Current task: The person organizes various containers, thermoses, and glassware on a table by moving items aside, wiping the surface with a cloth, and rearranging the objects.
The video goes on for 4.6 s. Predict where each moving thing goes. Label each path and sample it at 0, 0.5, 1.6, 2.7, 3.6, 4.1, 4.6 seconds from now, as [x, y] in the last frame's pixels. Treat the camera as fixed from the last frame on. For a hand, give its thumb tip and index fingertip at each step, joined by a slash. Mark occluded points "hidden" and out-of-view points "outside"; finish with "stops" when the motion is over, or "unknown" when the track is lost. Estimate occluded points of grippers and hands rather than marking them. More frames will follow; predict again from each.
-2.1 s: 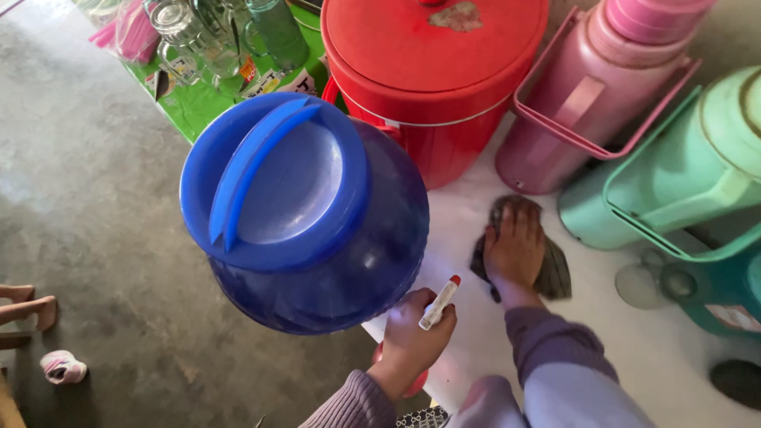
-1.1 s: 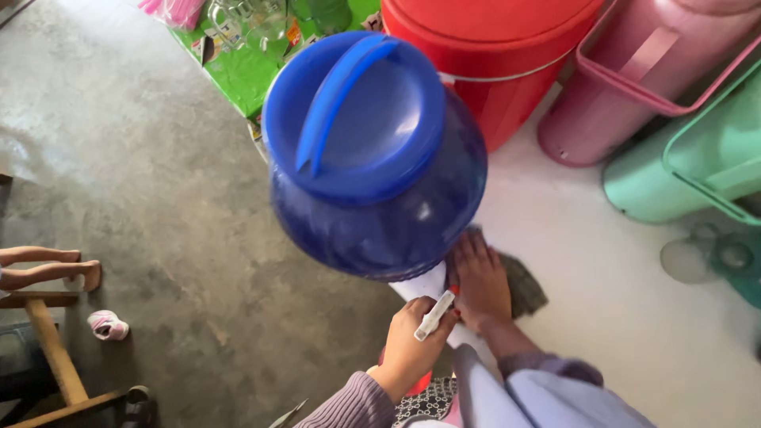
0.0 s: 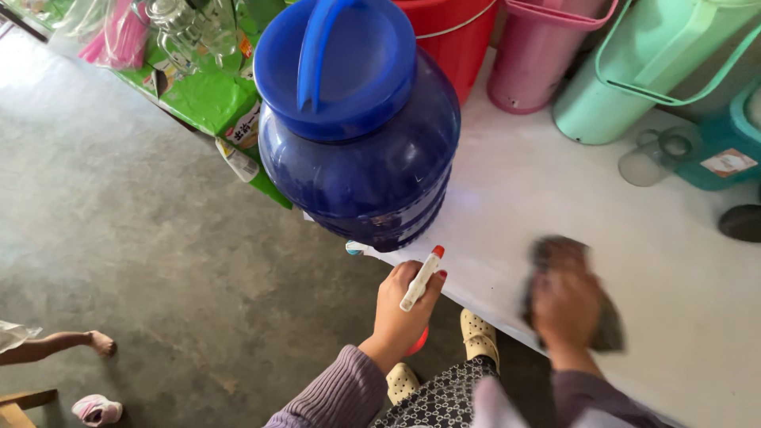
dark striped cloth: [573, 295] [471, 281] [602, 353] [504, 260] [539, 196] [690, 284] [647, 301]
red spray bottle: [419, 303] [420, 281] [508, 350] [440, 312] [509, 207] [571, 218] [517, 236]
left hand: [441, 274]/[430, 276] [436, 260]/[428, 254] [551, 335]/[532, 336] [473, 287]/[462, 285] [551, 187]/[536, 178] [639, 197]/[611, 200] [572, 220]/[550, 214]
right hand: [539, 269]/[555, 250] [420, 264]/[429, 237] [565, 343]/[567, 313] [463, 259]/[480, 229] [504, 196]/[512, 166] [671, 261]/[693, 237] [639, 277]/[663, 265]

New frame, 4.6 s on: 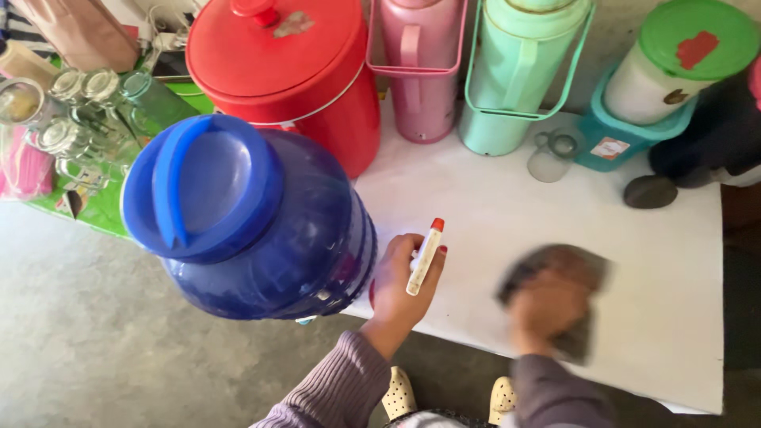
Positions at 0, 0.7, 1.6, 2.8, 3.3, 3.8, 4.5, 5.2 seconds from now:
dark striped cloth: [556, 295] [558, 335] [679, 377] [383, 311] [344, 303] [385, 285] [421, 160] [505, 122]
red spray bottle: [416, 271] [490, 284] [650, 281] [667, 281] stops
blue water dispenser jug: [256, 220] [256, 220] [256, 220] [287, 230] [269, 231] [308, 218] [333, 245] [333, 245]
mint green thermos: [518, 71] [518, 71] [518, 71] [518, 71] [518, 71] [518, 71] [518, 71] [541, 45]
pink thermos: [420, 65] [420, 65] [420, 65] [420, 65] [420, 65] [420, 65] [393, 33] [413, 26]
left hand: [441, 253]/[426, 250] [536, 278]/[518, 266] [706, 316]/[666, 246] [234, 265]/[250, 265] [210, 213]/[237, 209] [220, 188]/[247, 191] [375, 27]/[382, 37] [537, 23]/[491, 11]
right hand: [544, 274]/[560, 257] [522, 358]/[524, 317] [692, 385]/[716, 371] [391, 272]/[390, 257] [332, 223]/[319, 230] [372, 218]/[369, 222] [436, 113]/[454, 123] [540, 44]/[519, 57]

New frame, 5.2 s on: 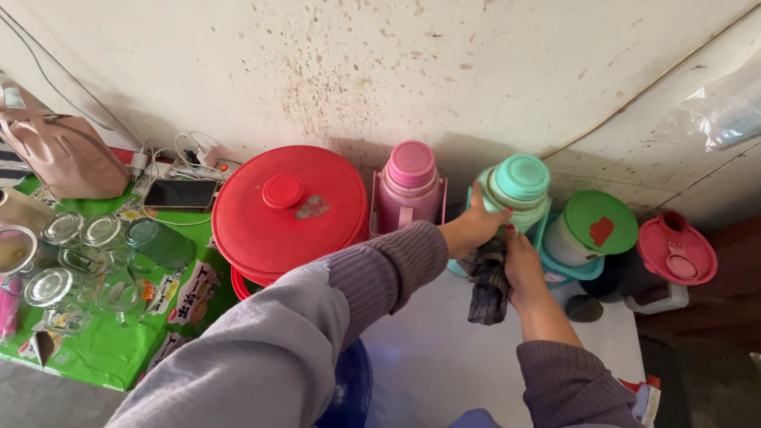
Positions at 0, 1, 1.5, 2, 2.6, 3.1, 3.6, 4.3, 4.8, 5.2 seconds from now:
dark striped cloth: [487, 283] [392, 281] [411, 281] [404, 282] [342, 304] [328, 305] [336, 300] [382, 326] [486, 374] [519, 366]
pink thermos: [408, 193] [409, 194] [430, 191] [417, 203] [418, 209] stops
left hand: [510, 214]/[469, 186] [401, 212]/[379, 171] [428, 225]/[397, 179] [290, 179]/[297, 169] [218, 190]/[233, 190] [222, 181]/[239, 180] [222, 185]/[238, 186] [252, 197]/[237, 178] outside/[415, 398] [423, 410]/[418, 391]
right hand: [512, 228]/[495, 231] [383, 229]/[375, 234] [417, 227]/[412, 229] [406, 238]/[424, 235] [325, 234]/[337, 236] [332, 240]/[340, 242] [325, 222]/[344, 229] [386, 274]/[394, 283] [490, 365]/[499, 357] [504, 374]/[532, 345]

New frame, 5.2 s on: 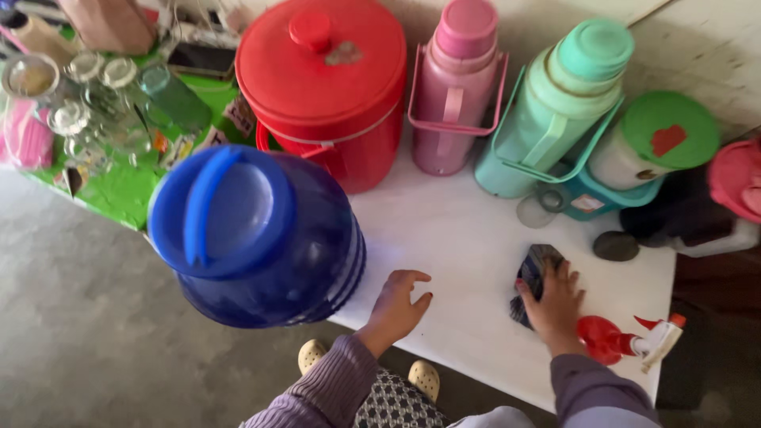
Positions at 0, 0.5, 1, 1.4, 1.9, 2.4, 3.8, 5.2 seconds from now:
dark striped cloth: [537, 283] [430, 359] [462, 235] [387, 226] [361, 220] [338, 215] [274, 188] [296, 200]
blue water dispenser jug: [262, 238] [262, 238] [262, 238] [262, 238] [292, 255] [310, 254] stops
left hand: [429, 297]/[427, 280] [418, 290]/[420, 276] [409, 287]/[413, 272] [381, 335]/[383, 326] [276, 235]/[284, 233] [314, 217]/[320, 198] [280, 206]/[282, 180] [173, 224]/[172, 196]
right hand: [519, 288]/[556, 265] [419, 350]/[426, 336] [441, 231]/[461, 212] [359, 237]/[347, 216] [372, 229]/[389, 225] [378, 228]/[396, 226] [382, 295]/[395, 292] [275, 206]/[297, 191]

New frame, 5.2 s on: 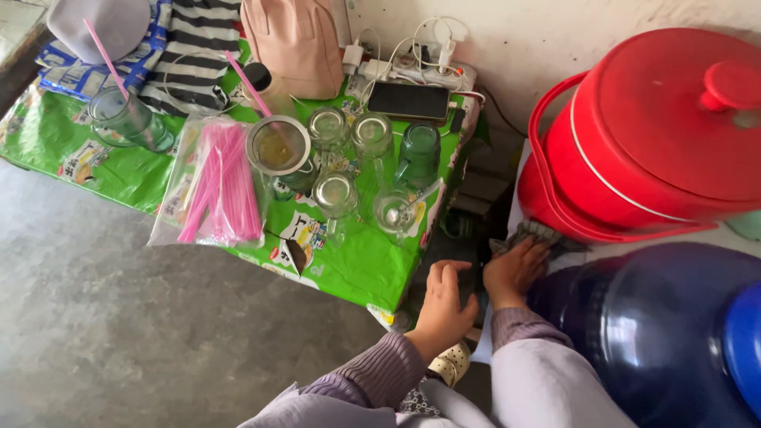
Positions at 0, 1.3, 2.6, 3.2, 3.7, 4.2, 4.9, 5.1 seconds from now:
dark striped cloth: [535, 244] [515, 259] [503, 342] [513, 273] [437, 316] [338, 265] [333, 263] [340, 265]
glass mug with spoon: [395, 213] [395, 213] [395, 213] [395, 213] [395, 213] [395, 213] [414, 209] [438, 247]
left hand: [472, 298]/[465, 265] [481, 257]/[494, 245] [491, 364]/[499, 351] [470, 351]/[474, 332] [409, 349]/[413, 319] [349, 310]/[342, 278] [389, 275]/[391, 257] [396, 298]/[401, 285]
right hand: [500, 251]/[535, 235] [493, 265]/[520, 256] [488, 363]/[493, 335] [496, 298]/[516, 276] [443, 324]/[439, 299] [371, 274]/[373, 271] [426, 227]/[419, 239] [456, 269]/[446, 281]

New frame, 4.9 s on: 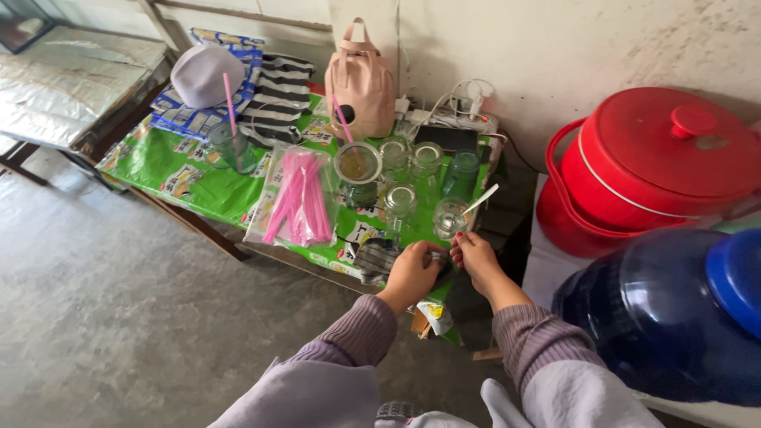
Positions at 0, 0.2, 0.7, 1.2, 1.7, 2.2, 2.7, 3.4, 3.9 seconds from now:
dark striped cloth: [386, 259] [390, 263] [400, 268] stops
glass mug with spoon: [452, 220] [474, 242] outside outside outside outside outside outside outside
left hand: [436, 263]/[438, 250] [440, 284]/[443, 275] outside outside outside outside outside outside outside
right hand: [460, 236]/[454, 246] [487, 264]/[479, 274] outside outside outside outside outside outside outside

